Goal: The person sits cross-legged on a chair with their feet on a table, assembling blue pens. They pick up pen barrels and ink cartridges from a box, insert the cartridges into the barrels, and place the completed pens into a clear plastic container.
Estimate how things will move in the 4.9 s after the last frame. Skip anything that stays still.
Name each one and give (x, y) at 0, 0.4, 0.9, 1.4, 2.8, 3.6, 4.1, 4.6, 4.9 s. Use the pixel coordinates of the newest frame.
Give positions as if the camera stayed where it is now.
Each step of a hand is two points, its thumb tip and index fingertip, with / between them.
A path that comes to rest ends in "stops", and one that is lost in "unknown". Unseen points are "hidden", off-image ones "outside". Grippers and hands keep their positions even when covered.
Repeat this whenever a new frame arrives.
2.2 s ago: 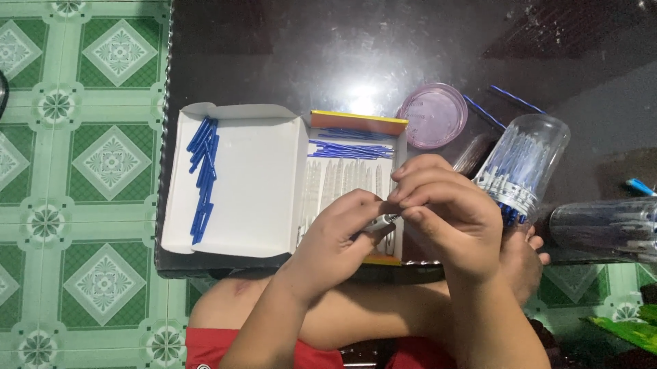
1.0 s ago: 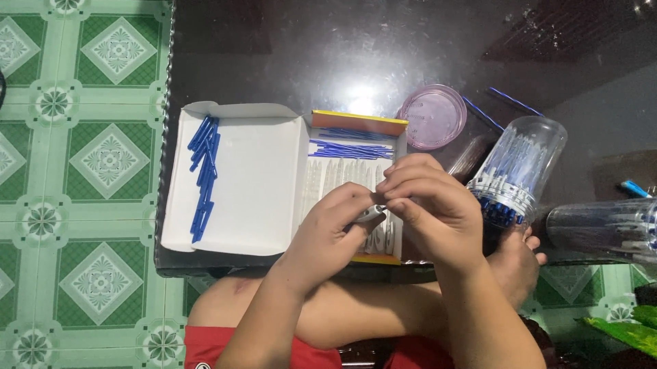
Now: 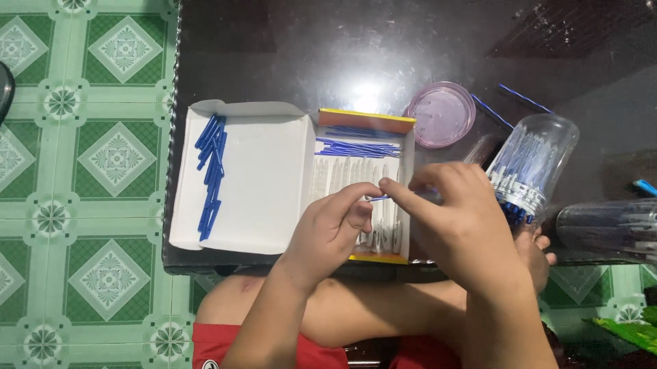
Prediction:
clear pen barrel with white grip: (361, 205) hidden hidden hidden (350, 196) (363, 197) (366, 207) (353, 226) (372, 220)
blue pen plunger: hidden hidden hidden hidden hidden (393, 184) (391, 197) (398, 180) (411, 191)
left hand: (366, 207)/(379, 197) (377, 216)/(385, 197) (361, 214)/(361, 236) (349, 226)/(355, 258) (356, 187)/(376, 178) (369, 193)/(382, 186) (379, 202)/(387, 206) (368, 199)/(389, 204) (382, 218)/(395, 214)
right hand: (422, 198)/(385, 182) (404, 220)/(388, 193) (397, 211)/(397, 211) (345, 234)/(305, 216) (382, 186)/(360, 179) (407, 186)/(403, 150) (390, 197)/(384, 158) (405, 179)/(402, 154) (424, 183)/(423, 177)

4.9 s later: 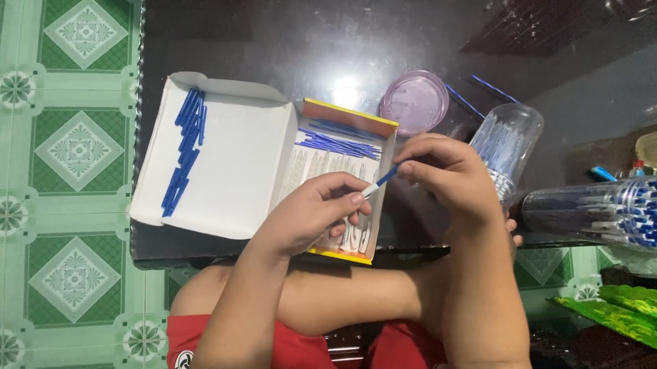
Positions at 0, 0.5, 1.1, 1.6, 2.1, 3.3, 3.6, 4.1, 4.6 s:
clear pen barrel with white grip: (349, 205) (350, 208) (385, 220) (439, 316) outside outside outside outside outside
blue pen plunger: (387, 176) (377, 190) (423, 258) (465, 319) outside hidden hidden hidden hidden
left hand: (359, 203)/(372, 199) (364, 200)/(374, 200) (378, 231)/(396, 213) (430, 334)/(457, 313) outside outside outside outside outside
right hand: (399, 168)/(398, 162) (382, 185)/(376, 183) (397, 204)/(396, 212) (473, 307)/(461, 330) outside outside outside outside outside

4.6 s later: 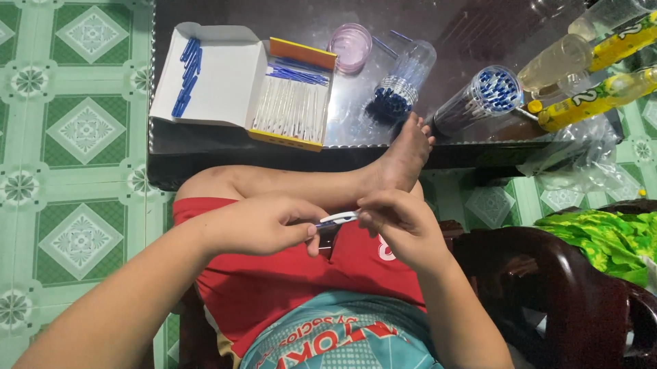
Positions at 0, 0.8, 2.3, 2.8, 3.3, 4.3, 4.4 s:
clear pen barrel with white grip: (323, 222) (321, 222) (397, 166) (410, 126) hidden hidden hidden
left hand: (317, 226)/(335, 230) (309, 229)/(316, 240) (284, 211)/(279, 205) (266, 208)/(260, 205) (264, 206)/(261, 204) (264, 204)/(262, 202) (261, 200)/(259, 199)
right hand: (363, 215)/(356, 202) (359, 212)/(354, 204) (428, 186)/(428, 186) (401, 151)/(407, 156) (403, 120)/(420, 115) (305, 120)/(293, 115) (308, 121)/(297, 116)

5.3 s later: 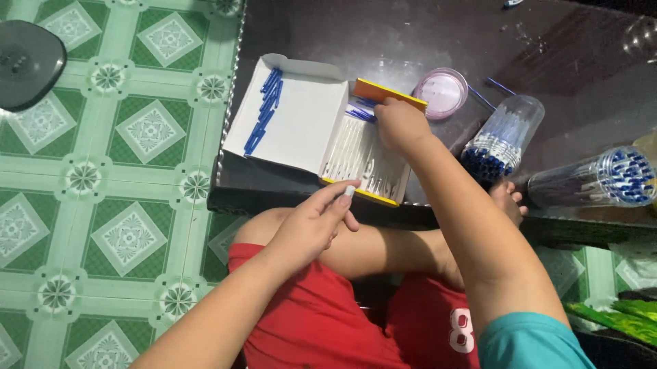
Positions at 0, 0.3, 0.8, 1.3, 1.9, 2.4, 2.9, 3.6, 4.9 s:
clear pen barrel with white grip: (343, 199) (339, 203) hidden hidden hidden (382, 244) (388, 237) (388, 239) hidden
thin blue ink cartridge: hidden (374, 102) (449, 66) (443, 64) (384, 230) (460, 226) (458, 230) (457, 237) (360, 170)
left hand: (343, 196)/(354, 182) (343, 203)/(350, 197) (356, 230)/(369, 218) (355, 237)/(367, 228) (381, 261)/(385, 266) (378, 242)/(391, 238) (380, 237)/(393, 233) (383, 240)/(392, 233) (338, 198)/(357, 203)
right hand: (385, 124)/(379, 119) (384, 115)/(381, 109) (455, 95)/(439, 85) (439, 95)/(441, 96) (396, 266)/(390, 260) (430, 241)/(429, 239) (427, 235)/(437, 225) (426, 237)/(435, 227) (274, 131)/(266, 132)

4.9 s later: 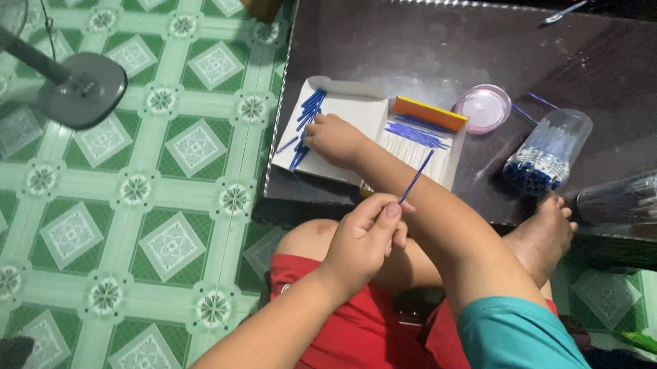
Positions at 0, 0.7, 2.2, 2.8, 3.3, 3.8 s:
clear pen barrel with white grip: hidden hidden (414, 255) (393, 277) (387, 293) (394, 283)
blue pen plunger: (289, 144) (477, 205) (436, 240) (424, 234) hidden hidden
left hand: (394, 204)/(412, 209) (394, 209)/(403, 219) (421, 240)/(435, 248) (421, 246)/(428, 214) (426, 264)/(432, 238) (433, 255)/(433, 254)
right hand: (321, 145)/(313, 146) (482, 210)/(472, 185) (443, 231)/(439, 218) (431, 238)/(427, 229) (430, 263)/(430, 264) (424, 238)/(433, 267)

